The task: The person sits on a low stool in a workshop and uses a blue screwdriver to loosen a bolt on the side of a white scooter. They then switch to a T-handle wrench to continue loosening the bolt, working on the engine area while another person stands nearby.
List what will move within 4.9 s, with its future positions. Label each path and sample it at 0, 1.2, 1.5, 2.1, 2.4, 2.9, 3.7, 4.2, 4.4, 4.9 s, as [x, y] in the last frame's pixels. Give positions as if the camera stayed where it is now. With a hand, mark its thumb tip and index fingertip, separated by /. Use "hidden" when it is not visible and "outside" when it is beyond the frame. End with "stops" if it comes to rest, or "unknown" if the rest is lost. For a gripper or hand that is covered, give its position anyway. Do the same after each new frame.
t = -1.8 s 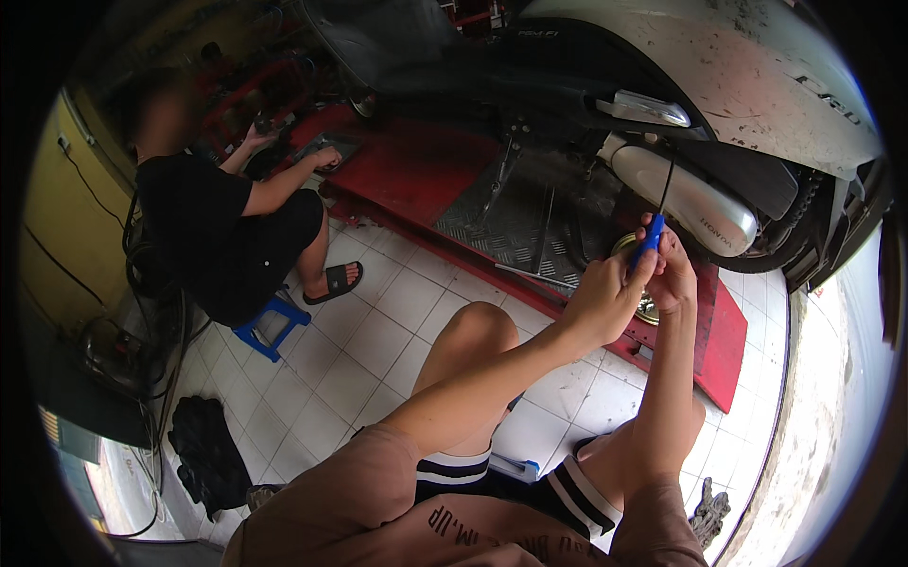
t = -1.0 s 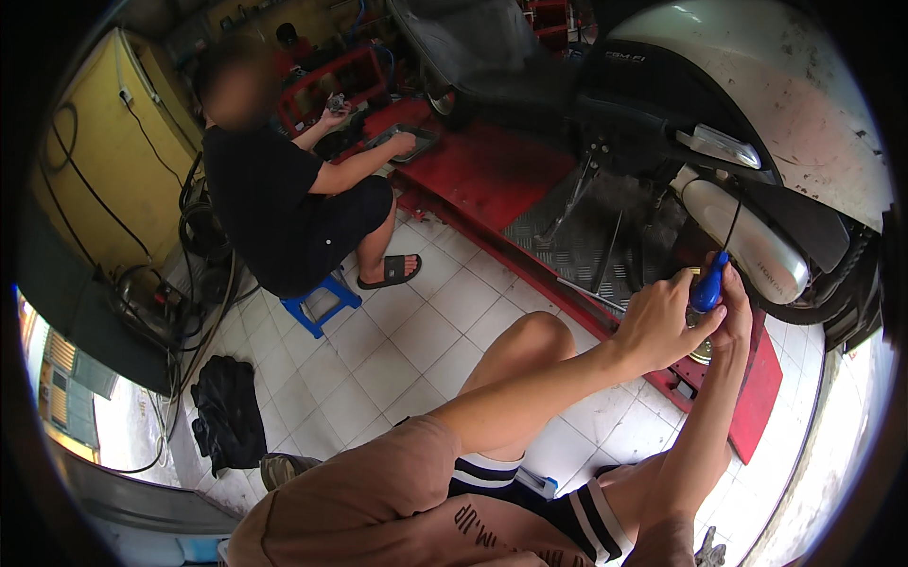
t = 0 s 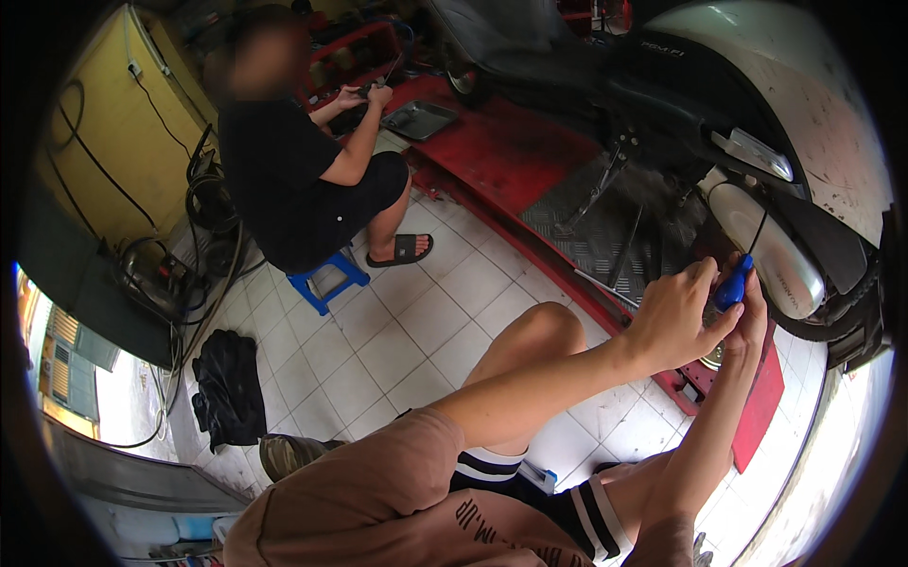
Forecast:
blue-handled screwdriver: [742, 268] [741, 271] [737, 266] [741, 260] [734, 263] [731, 259] [686, 377] [706, 366] [716, 371] [831, 353]
left hand: [740, 303]/[709, 291] [736, 309]/[705, 311] [732, 303]/[705, 303] [731, 280]/[699, 322] [732, 288]/[726, 262] [708, 262]/[721, 273] [693, 390]/[689, 400] [706, 383]/[708, 380] [715, 389]/[719, 383] [816, 408]/[819, 374]
right hand: [751, 267]/[733, 251] [751, 268]/[730, 260] [753, 273]/[727, 257] [749, 262]/[730, 247] [749, 239]/[738, 256] [790, 215]/[778, 192] [705, 330]/[705, 335] [720, 315]/[706, 318] [745, 323]/[726, 323] [844, 314]/[833, 333]

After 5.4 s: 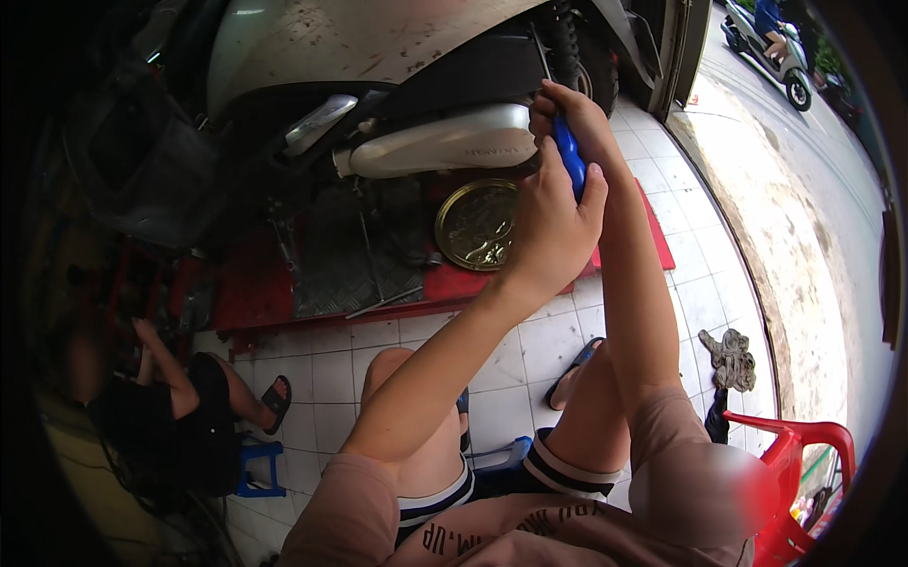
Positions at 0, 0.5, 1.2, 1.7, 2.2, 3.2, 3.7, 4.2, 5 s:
blue-handled screwdriver: [560, 128] [575, 101] [558, 97] [557, 86] [569, 92] [598, 92] [613, 96] [608, 91] [615, 98]
left hand: [595, 164]/[574, 155] [571, 106]/[580, 132] [559, 111]/[601, 155] [582, 98]/[580, 153] [615, 125]/[582, 166] [650, 127]/[639, 171] [643, 125]/[656, 166] [616, 111]/[659, 116] [629, 127]/[654, 120]
right hand: [540, 82]/[546, 106] [587, 83]/[555, 85] [586, 84]/[541, 80] [581, 74]/[538, 78] [592, 72]/[547, 86] [606, 75]/[577, 90] [625, 89]/[589, 87] [632, 78]/[598, 95] [628, 84]/[594, 86]

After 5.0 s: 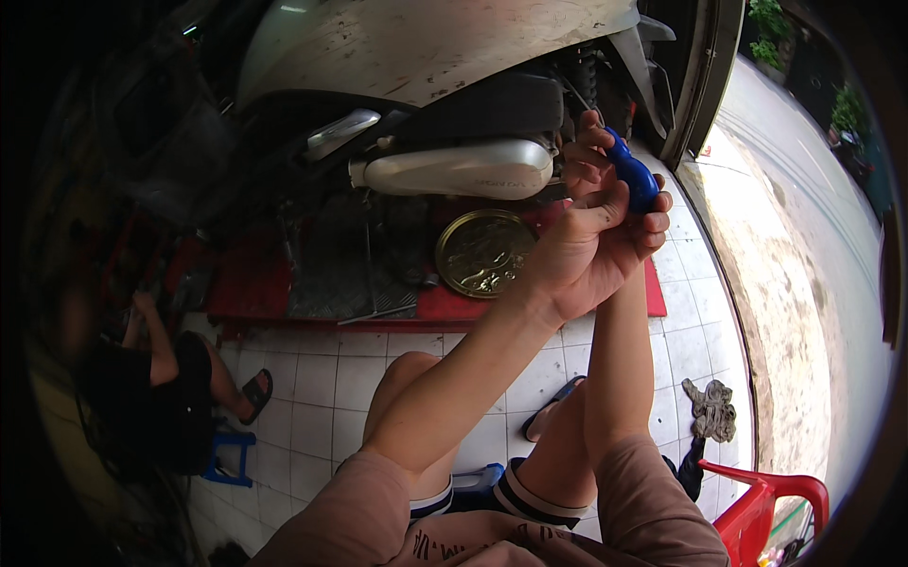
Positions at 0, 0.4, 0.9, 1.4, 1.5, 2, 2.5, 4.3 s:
blue-handled screwdriver: [616, 149] [612, 149] [603, 148] [604, 151] [605, 145] [598, 139] [607, 142] [596, 147]
left hand: [623, 179]/[650, 173] [625, 181]/[638, 193] [606, 178]/[634, 187] [624, 181]/[638, 203] [619, 174]/[641, 192] [603, 157]/[633, 175] [622, 178]/[640, 194] [621, 181]/[638, 195]
right hand: [631, 135]/[598, 136] [622, 122]/[594, 141] [621, 128]/[584, 135] [620, 121]/[590, 143] [632, 133]/[592, 138] [622, 131]/[581, 129] [632, 132]/[600, 140] [630, 143]/[597, 158]

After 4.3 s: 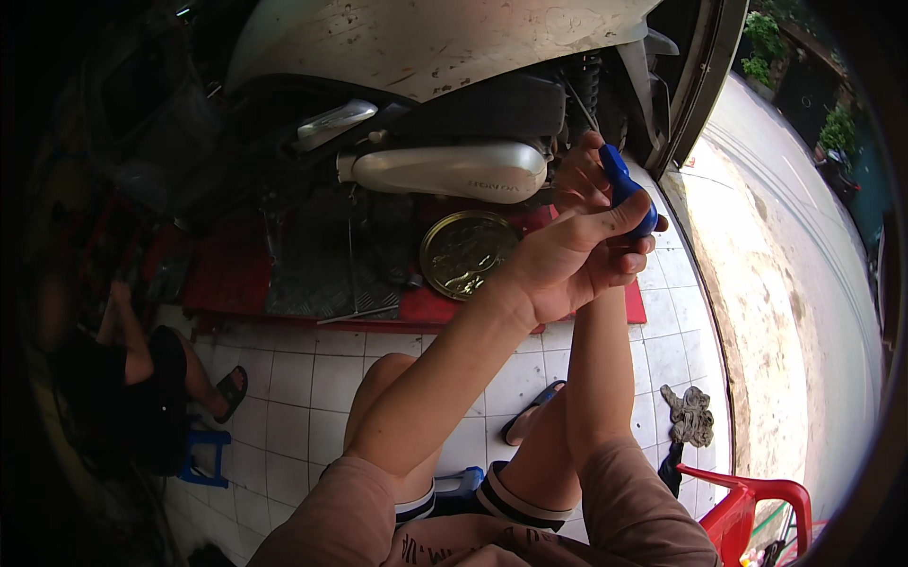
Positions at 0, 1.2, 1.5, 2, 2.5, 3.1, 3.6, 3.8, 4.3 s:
blue-handled screwdriver: [610, 159] [609, 165] [612, 164] [608, 165] [617, 169] [587, 167] stops
left hand: [639, 196]/[651, 211] [614, 177]/[619, 174] [611, 169]/[640, 178] [633, 198]/[651, 214] [631, 196]/[647, 192] [613, 201]/[640, 216] [611, 203]/[626, 222] stops
right hand: [640, 157]/[607, 169] [632, 162]/[597, 176] [637, 158]/[602, 172] [637, 151]/[602, 166] [635, 154]/[601, 164] [578, 69]/[577, 72] [570, 71]/[585, 82] [579, 70]/[588, 80] [578, 70]/[589, 81]

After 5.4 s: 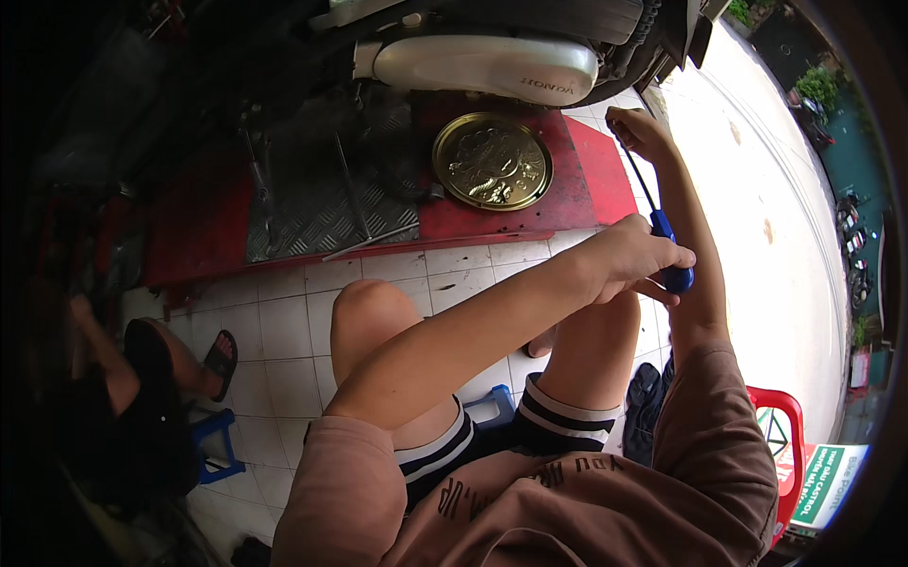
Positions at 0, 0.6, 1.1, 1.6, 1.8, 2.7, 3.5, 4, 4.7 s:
blue-handled screwdriver: [660, 221] [551, 259] [507, 222] [479, 196] [447, 183] [422, 199] [406, 223] stops
metal T-handle wrench: [359, 211] [359, 211] [359, 211] [357, 202] [354, 209] [322, 208] [469, 232] [506, 219] [437, 203]
left hand: [688, 252]/[679, 260] [582, 275]/[577, 285] [536, 244]/[523, 242] [375, 244]/[361, 225] [352, 255]/[344, 233] [339, 209]/[326, 223] [477, 281]/[456, 291] [512, 263]/[495, 285] [456, 244]/[439, 268]
right hand: [601, 109]/[612, 122] [518, 185]/[527, 193] [490, 177]/[485, 199] [468, 197]/[468, 184] [450, 189]/[446, 169] [415, 201]/[415, 185] [450, 179]/[444, 204] [483, 159]/[483, 191] [410, 143]/[409, 168]

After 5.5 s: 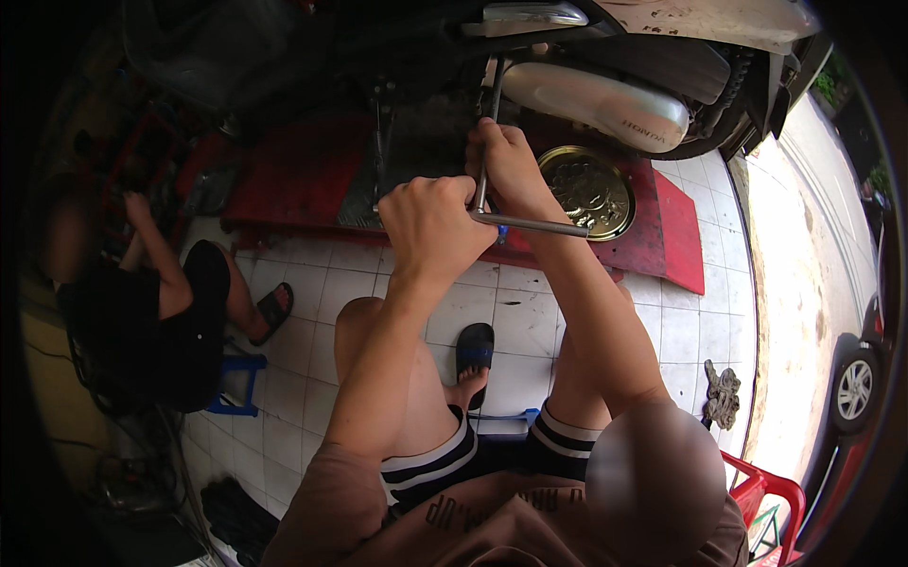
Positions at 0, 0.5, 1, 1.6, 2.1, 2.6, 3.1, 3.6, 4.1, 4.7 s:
metal T-handle wrench: [485, 173] [477, 164] [462, 167] [466, 167] [465, 168] [469, 167] [489, 168] [472, 171] [478, 174] [512, 176]
left hand: [475, 203]/[464, 216] [497, 169]/[529, 202] [475, 268]/[422, 211] [514, 279]/[466, 219] [512, 260]/[493, 220] [480, 227]/[480, 225] [502, 262]/[450, 206] [516, 273]/[458, 194] [518, 278]/[462, 212] [400, 240]/[396, 256]
right hand: [481, 116]/[467, 144] [475, 155]/[462, 173] [465, 145]/[453, 162] [481, 129]/[466, 146] [478, 122]/[461, 133] [483, 123]/[467, 136] [498, 149]/[477, 166] [481, 144]/[466, 160] [492, 134]/[474, 149] [522, 126]/[505, 153]

